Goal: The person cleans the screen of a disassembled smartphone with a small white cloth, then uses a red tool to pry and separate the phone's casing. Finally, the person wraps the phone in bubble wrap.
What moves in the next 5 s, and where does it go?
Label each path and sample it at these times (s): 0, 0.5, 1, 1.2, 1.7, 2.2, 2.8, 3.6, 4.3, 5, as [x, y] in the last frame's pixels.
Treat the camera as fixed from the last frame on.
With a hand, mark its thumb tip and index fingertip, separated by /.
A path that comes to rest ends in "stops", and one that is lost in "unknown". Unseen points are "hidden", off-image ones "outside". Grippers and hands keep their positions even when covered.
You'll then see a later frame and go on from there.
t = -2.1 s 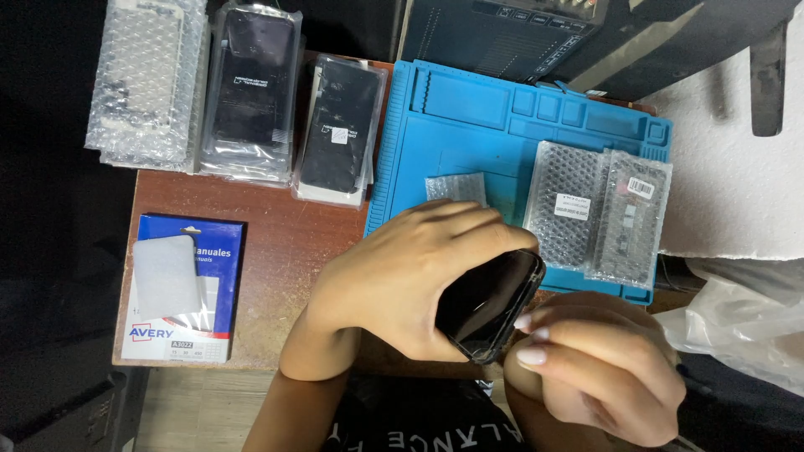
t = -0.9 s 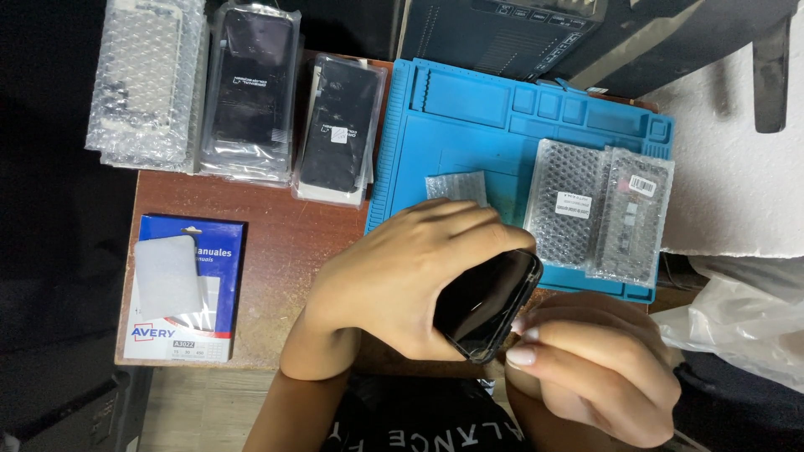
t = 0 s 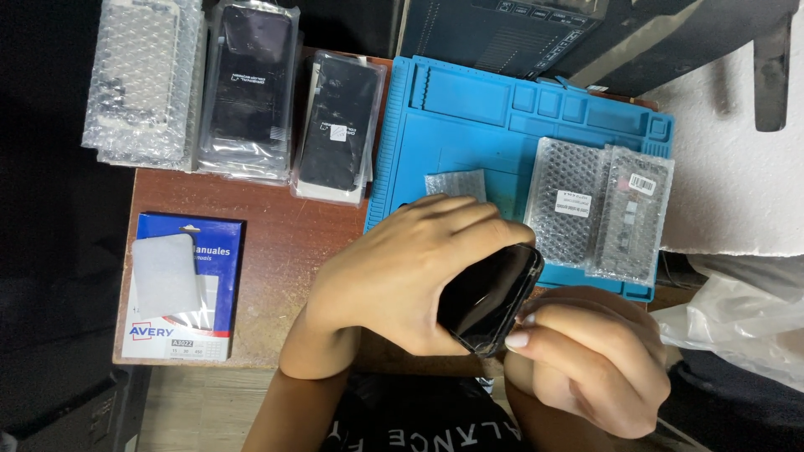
black smartphone screen assembly: [467, 280] [467, 286] [473, 293] [473, 295] [455, 199] [448, 203] [482, 215] stops
left hand: [502, 346]/[528, 248] [499, 357]/[529, 249] [495, 330]/[551, 266] [492, 339]/[549, 271] [453, 238]/[517, 189] [458, 245]/[498, 211] [544, 242]/[556, 216] [548, 269]/[540, 257] [534, 246]/[509, 284] [567, 332]/[555, 298]
right hand: [542, 316]/[516, 331] [509, 337]/[532, 348] [571, 369]/[576, 376] [610, 377]/[607, 367] [618, 340]/[608, 329] [622, 318]/[614, 306] [590, 289]/[588, 275] [588, 280]/[589, 271] [576, 278]/[581, 273] [588, 285]/[597, 277]

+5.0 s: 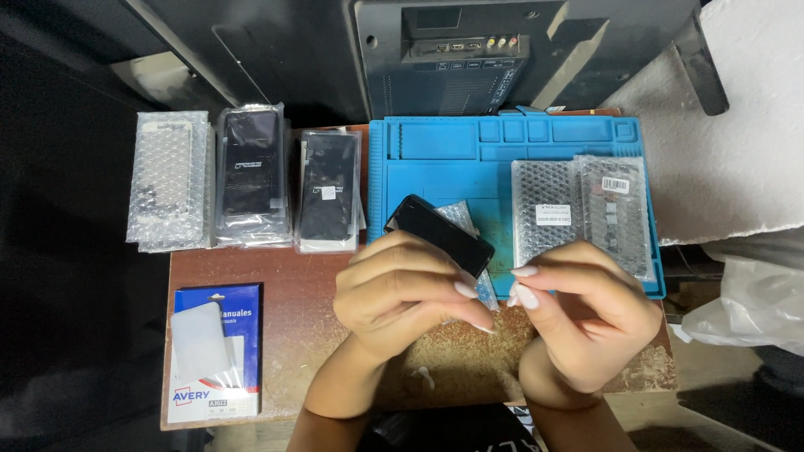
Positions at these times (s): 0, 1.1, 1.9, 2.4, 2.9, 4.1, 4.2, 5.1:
tiny dark phone part: hidden [483, 307] [481, 307] [498, 297] [494, 291] [486, 288] stops
left hand: [489, 319]/[470, 291] [495, 323]/[478, 295] [487, 312]/[476, 294] [488, 301]/[491, 285] [483, 294]/[489, 282] [482, 293]/[485, 278] [482, 291]/[485, 277] [473, 287]/[479, 278]
right hand: [517, 279]/[524, 271] [494, 315]/[496, 297] [493, 310]/[492, 305] [506, 302]/[506, 294] [498, 298]/[505, 285] [493, 289]/[500, 280] [494, 290]/[502, 282] [490, 282]/[498, 279]

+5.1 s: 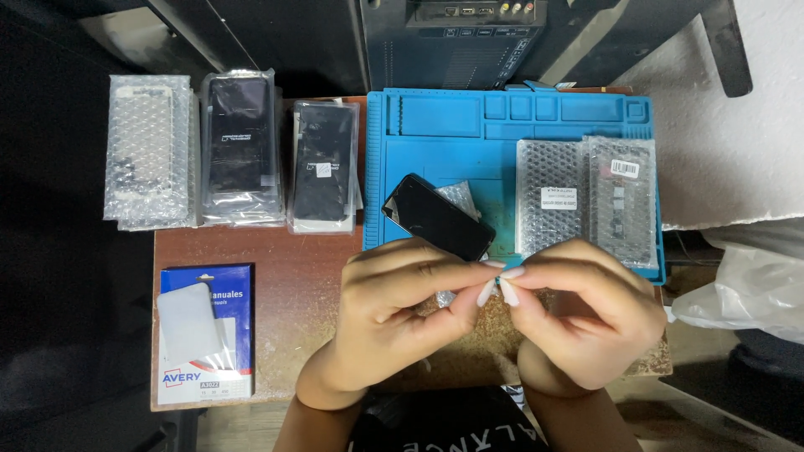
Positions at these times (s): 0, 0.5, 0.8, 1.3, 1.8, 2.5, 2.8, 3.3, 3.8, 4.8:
tiny dark phone part: [498, 279] [499, 278] [496, 278] [502, 283] [495, 282] [508, 285] [508, 285] [517, 285] [508, 285] [506, 281]
left hand: [488, 282]/[497, 273] [486, 280]/[497, 271] [488, 280]/[496, 271] [488, 288]/[496, 279] [486, 288]/[494, 276] [496, 297]/[503, 281] [499, 294]/[504, 282] [488, 283]/[494, 281] [498, 289]/[501, 283] [497, 290]/[500, 281]
right hand: [503, 275]/[513, 272] [505, 278]/[516, 268] [499, 276]/[510, 271] [508, 285]/[518, 278] [501, 286]/[509, 275] [512, 288]/[520, 279] [513, 286]/[520, 278] [519, 286]/[530, 278] [509, 284]/[522, 279] [508, 282]/[517, 277]

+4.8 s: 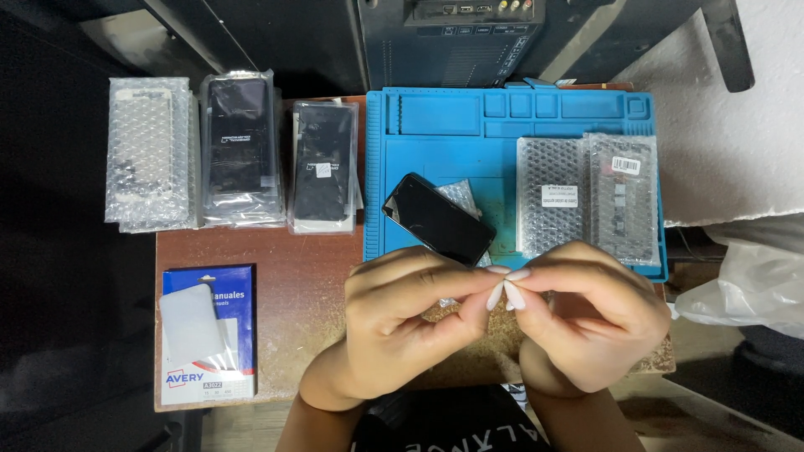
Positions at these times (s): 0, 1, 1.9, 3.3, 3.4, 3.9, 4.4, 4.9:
left hand: [495, 287]/[498, 279] [488, 276]/[490, 277] [497, 285]/[499, 277] [468, 277]/[443, 289] [462, 272]/[444, 285] [503, 303]/[509, 283] [500, 298]/[501, 286] [496, 295]/[497, 289]
right hand: [507, 279]/[516, 274] [506, 271]/[513, 271] [508, 276]/[519, 274] [518, 296]/[525, 285] [524, 295]/[527, 291] [526, 299]/[526, 292] [518, 294]/[524, 288] [519, 296]/[531, 281]

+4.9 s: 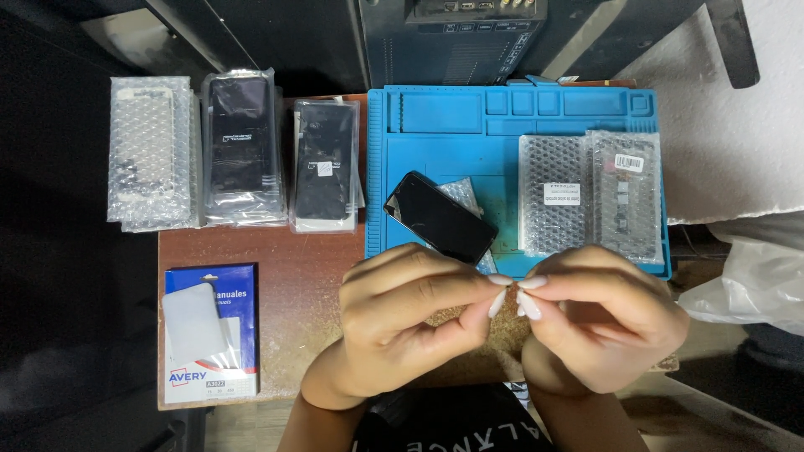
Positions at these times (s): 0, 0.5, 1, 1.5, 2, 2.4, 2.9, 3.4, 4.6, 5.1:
tiny dark phone part: [515, 284] [499, 268] [498, 269] [504, 279] [508, 277] [512, 270] [504, 279] [504, 279] [570, 317] [582, 293]
left hand: [497, 293]/[497, 288] [491, 273]/[491, 270] [487, 276]/[491, 274] [495, 281]/[492, 282] [498, 282]/[500, 276] [490, 283]/[492, 280] [494, 288]/[497, 279] [499, 288]/[500, 276] [516, 361]/[466, 340] [467, 260]/[489, 206]
right hand: [520, 295]/[532, 279] [511, 275]/[511, 267] [509, 273]/[506, 268] [510, 277]/[519, 275] [510, 273]/[521, 271] [514, 265]/[527, 265] [509, 278]/[519, 273] [510, 281]/[519, 273] [572, 314]/[562, 308] [592, 293]/[579, 285]

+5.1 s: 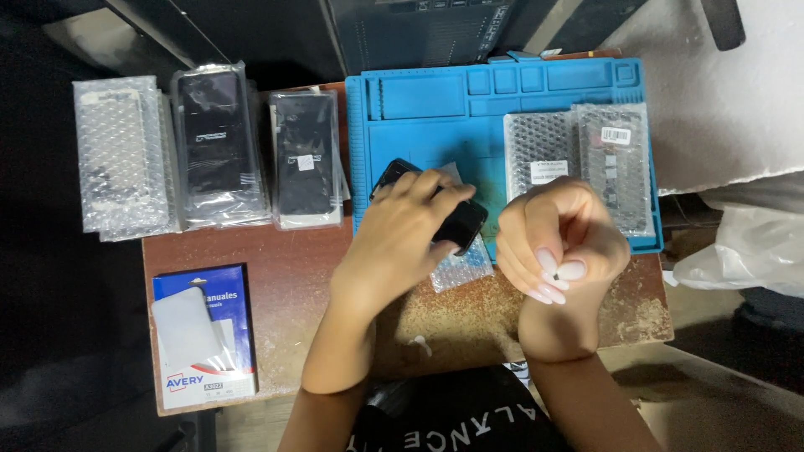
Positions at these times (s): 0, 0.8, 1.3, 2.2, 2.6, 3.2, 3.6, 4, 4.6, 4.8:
black smartphone screen assembly: [428, 207] [427, 206] [429, 186] [439, 229] [453, 235] [439, 237] [428, 234] [422, 234] [421, 237] [430, 247]
tiny dark phone part: [555, 276] [580, 273] [556, 294] [528, 314] [533, 315] hidden hidden hidden hidden hidden
left hand: [451, 247]/[469, 191] [434, 221]/[467, 211] [422, 211]/[425, 216] [427, 260]/[423, 265] [440, 271]/[417, 267] [415, 289]/[424, 289] [435, 280]/[426, 295] [435, 273]/[420, 297] [438, 276]/[423, 299] [422, 309]/[435, 288]
right hand: [565, 276]/[552, 268] [587, 268]/[578, 265] [564, 298]/[556, 287] [539, 320]/[532, 303] [548, 320]/[537, 305] [522, 285]/[530, 273] [521, 276]/[533, 265] [520, 277]/[531, 268] [523, 270]/[533, 262] [528, 279]/[540, 269]

